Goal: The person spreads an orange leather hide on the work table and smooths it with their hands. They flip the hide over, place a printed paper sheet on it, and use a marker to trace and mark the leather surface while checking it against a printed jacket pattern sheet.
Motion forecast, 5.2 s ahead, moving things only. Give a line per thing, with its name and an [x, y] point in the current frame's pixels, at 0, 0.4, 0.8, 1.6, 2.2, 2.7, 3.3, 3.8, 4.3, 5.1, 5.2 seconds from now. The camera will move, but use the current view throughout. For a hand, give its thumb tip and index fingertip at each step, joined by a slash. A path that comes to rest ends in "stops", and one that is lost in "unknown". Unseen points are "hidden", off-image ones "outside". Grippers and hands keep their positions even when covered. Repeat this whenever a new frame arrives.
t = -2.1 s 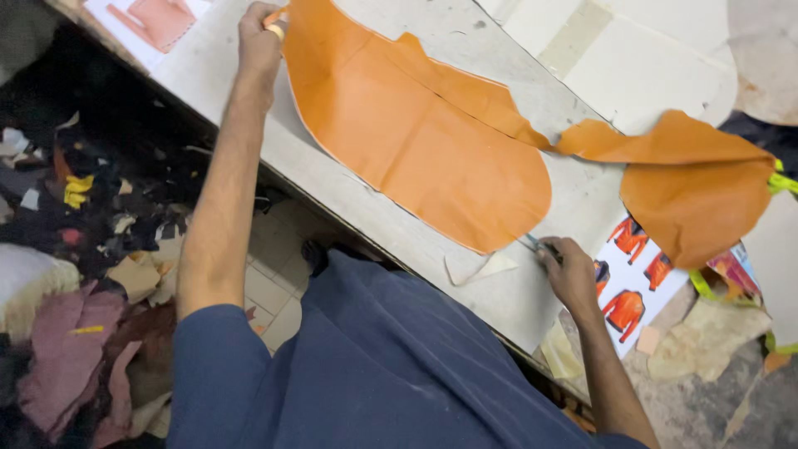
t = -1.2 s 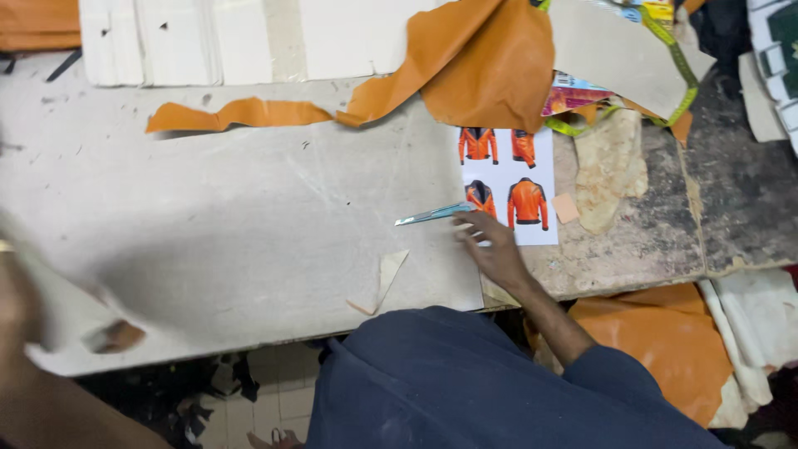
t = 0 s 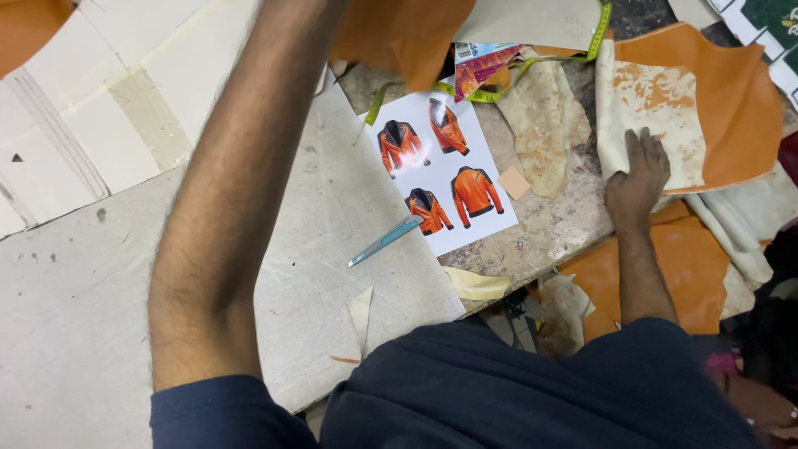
cut orange leather sleeve panel with cream back: [686, 110] [675, 118] [659, 120] [619, 175] stops
large orange leather hide: outside outside outside outside outside outside [129, 56] [129, 262] [245, 216] [261, 220] [264, 217]
right hand: [624, 175]/[632, 133] [624, 176]/[630, 139] [620, 173]/[645, 139] [339, 247]/[312, 225] [163, 116]/[119, 64] outside outside [14, 409]/outside [448, 275]/[447, 238] [463, 281]/[487, 259] [460, 300]/[473, 280]

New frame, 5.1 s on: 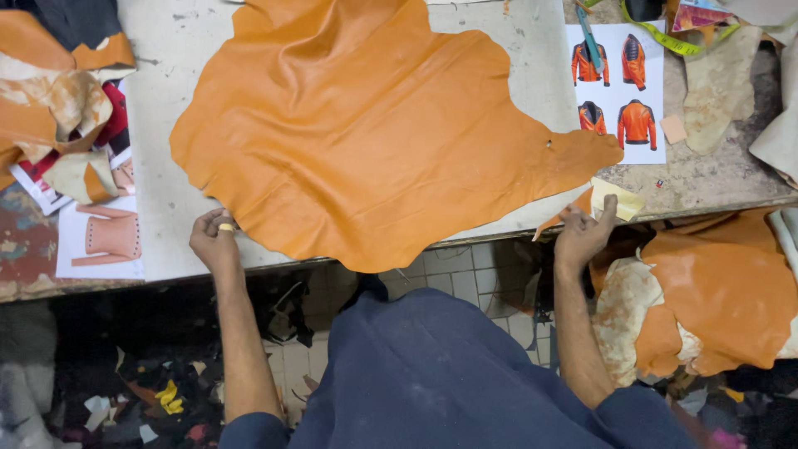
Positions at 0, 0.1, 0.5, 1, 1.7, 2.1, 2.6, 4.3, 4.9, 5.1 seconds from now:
large orange leather hide: [362, 131] [364, 129] [371, 131] [377, 136] [370, 130] [375, 131] [386, 120] outside [386, 113] [389, 118]
left hand: [228, 212]/[222, 208] [234, 207]/[223, 201] [244, 195]/[225, 178] [260, 218]/[237, 209] [218, 93]/[182, 77] [248, 67]/[216, 70] outside/[241, 11] unknown
right hand: [576, 210]/[610, 192] [571, 222]/[593, 205] [523, 202]/[535, 180] [527, 175]/[547, 154] [414, 247]/[411, 265] [427, 236]/[414, 246] [443, 188]/[424, 185] outside [508, 164]/[511, 129] [462, 147]/[474, 112]

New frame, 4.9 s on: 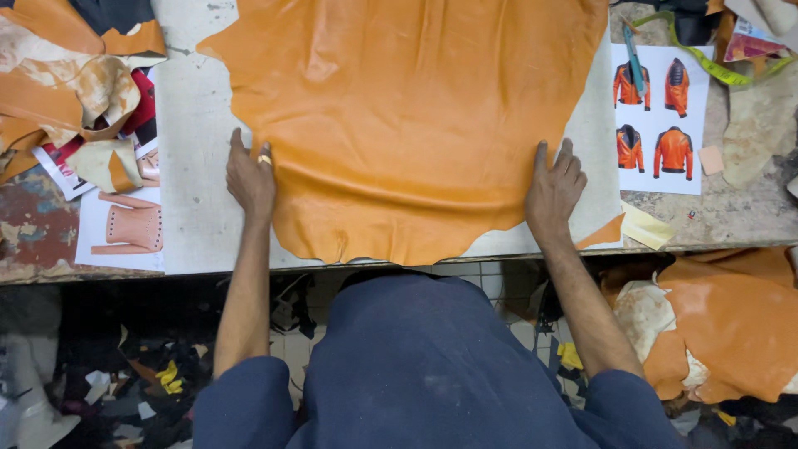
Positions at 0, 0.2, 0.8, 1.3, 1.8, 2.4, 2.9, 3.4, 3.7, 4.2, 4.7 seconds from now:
cut orange leather sleeve panel with cream back: outside outside outside outside outside outside outside outside [727, 10] outside [401, 70]
large orange leather hide: [411, 112] [414, 118] [416, 130] [392, 123] stops
left hand: [267, 146]/[235, 128] [282, 189]/[263, 188] [260, 213]/[260, 214] [416, 194]/[429, 143] [280, 49]/[242, 24] [495, 215]/[497, 183] [553, 93]/[544, 44] [652, 95]/[637, 45] [674, 112]/[624, 35] [340, 70]/[342, 48] [365, 104]/[349, 70]
right hand: [533, 176]/[541, 141] [488, 155]/[504, 120] [390, 158]/[422, 118] [299, 246]/[286, 204] [541, 182]/[576, 160] [686, 176]/[731, 152] outside unknown

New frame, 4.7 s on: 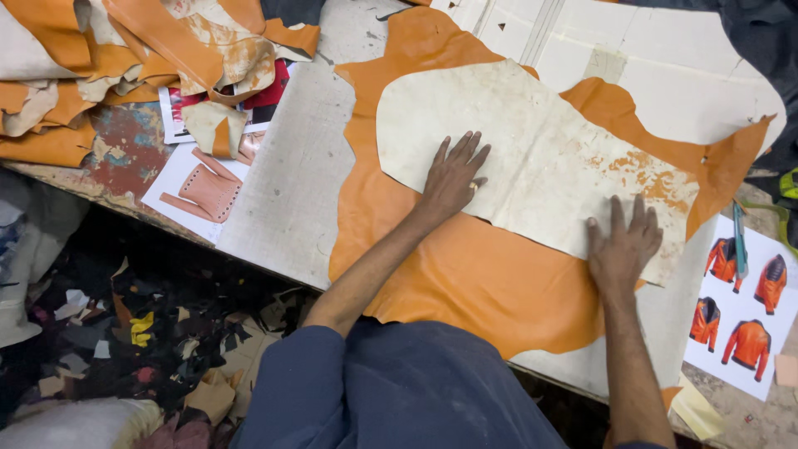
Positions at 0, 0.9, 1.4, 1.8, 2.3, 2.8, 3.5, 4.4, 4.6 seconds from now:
cut orange leather sleeve panel with cream back: [530, 162] [539, 168] [508, 151] [503, 145] [507, 152] [512, 165] stops
large orange leather hide: [499, 243] [476, 239] [480, 227] [475, 233] [461, 229] [458, 229] [475, 243] [489, 241] [489, 239]
left hand: [480, 174]/[480, 140] [360, 125]/[353, 128] [356, 123]/[353, 118] [348, 123]/[347, 120] [353, 131]/[345, 120] [355, 124]/[350, 114] [365, 117]/[359, 114] stops
right hand: [593, 224]/[622, 199] [475, 183]/[489, 140] [440, 164]/[446, 124] [433, 158]/[441, 117] [521, 191]/[554, 167] [543, 190]/[577, 167] [386, 316]/[384, 261] [610, 307]/[647, 295] [612, 308]/[647, 294]

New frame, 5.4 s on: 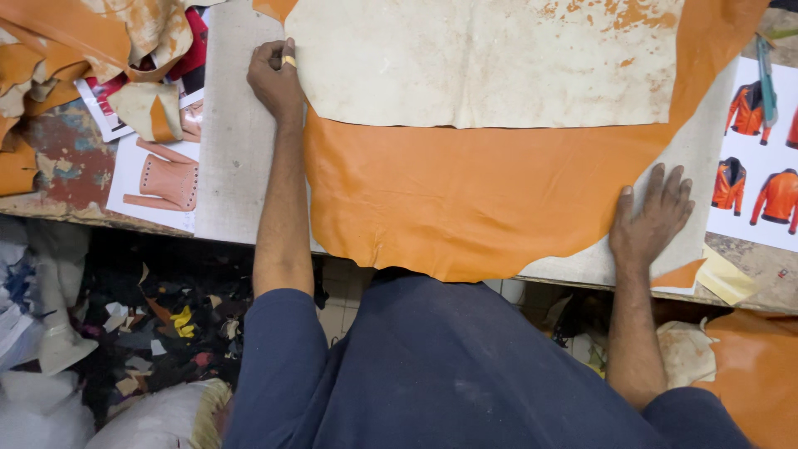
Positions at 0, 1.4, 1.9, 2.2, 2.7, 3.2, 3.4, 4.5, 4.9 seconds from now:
large orange leather hide: [468, 150] [448, 143] [449, 142] [451, 141] [434, 139] [430, 142] stops
left hand: [289, 30]/[288, 39] [291, 35]/[289, 41] [292, 34]/[289, 41] [292, 36]/[289, 41] [287, 41]/[287, 46] [283, 42]/[284, 49] [281, 42]/[280, 47] [275, 42]/[277, 42] [285, 74]/[253, 49]
right hand: [625, 191]/[661, 166] [673, 207]/[694, 184] [666, 206]/[689, 184] [665, 205]/[687, 184] [660, 208]/[680, 187] [653, 204]/[670, 186] [651, 204]/[669, 186] [650, 203]/[669, 187] [646, 196]/[669, 185]

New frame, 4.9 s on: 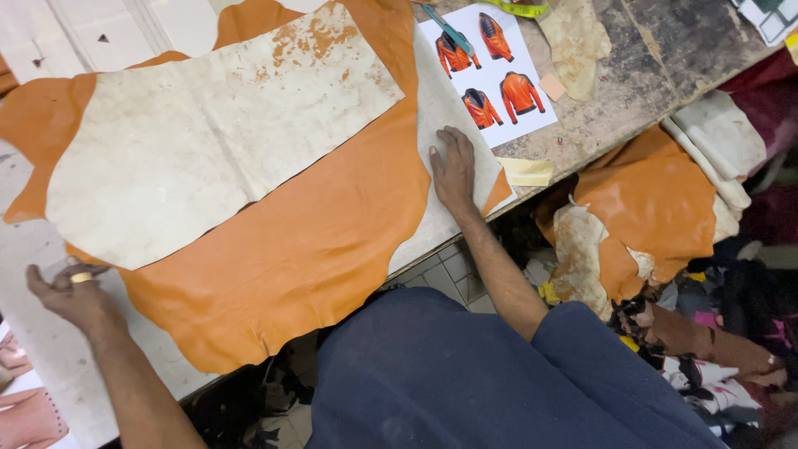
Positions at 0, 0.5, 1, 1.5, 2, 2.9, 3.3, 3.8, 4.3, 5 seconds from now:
cut orange leather sleeve panel with cream back: [222, 137] [222, 137] [239, 155] [270, 210] [280, 221] [277, 231] [268, 232] stops
large orange leather hide: [256, 218] [273, 203] [285, 227] [318, 280] [327, 284] [236, 159] [244, 165] [226, 160] [196, 165] [132, 186]
left hand: [73, 254]/[27, 255] [179, 322]/[166, 325] [147, 380]/[142, 384] [176, 399]/[146, 401] [247, 245]/[191, 225] [76, 179]/[72, 185] [78, 200]/[80, 197] [62, 188]/[59, 187] [59, 197]/[38, 198] [55, 263]/[38, 272]
right hand: [430, 150]/[439, 133] [399, 156]/[407, 145] [432, 206]/[421, 186] [457, 244]/[451, 231] [368, 202]/[371, 156] [369, 196]/[379, 151] [371, 199]/[386, 157] [369, 197]/[382, 153] [365, 190]/[377, 145] [215, 257]/[189, 214]

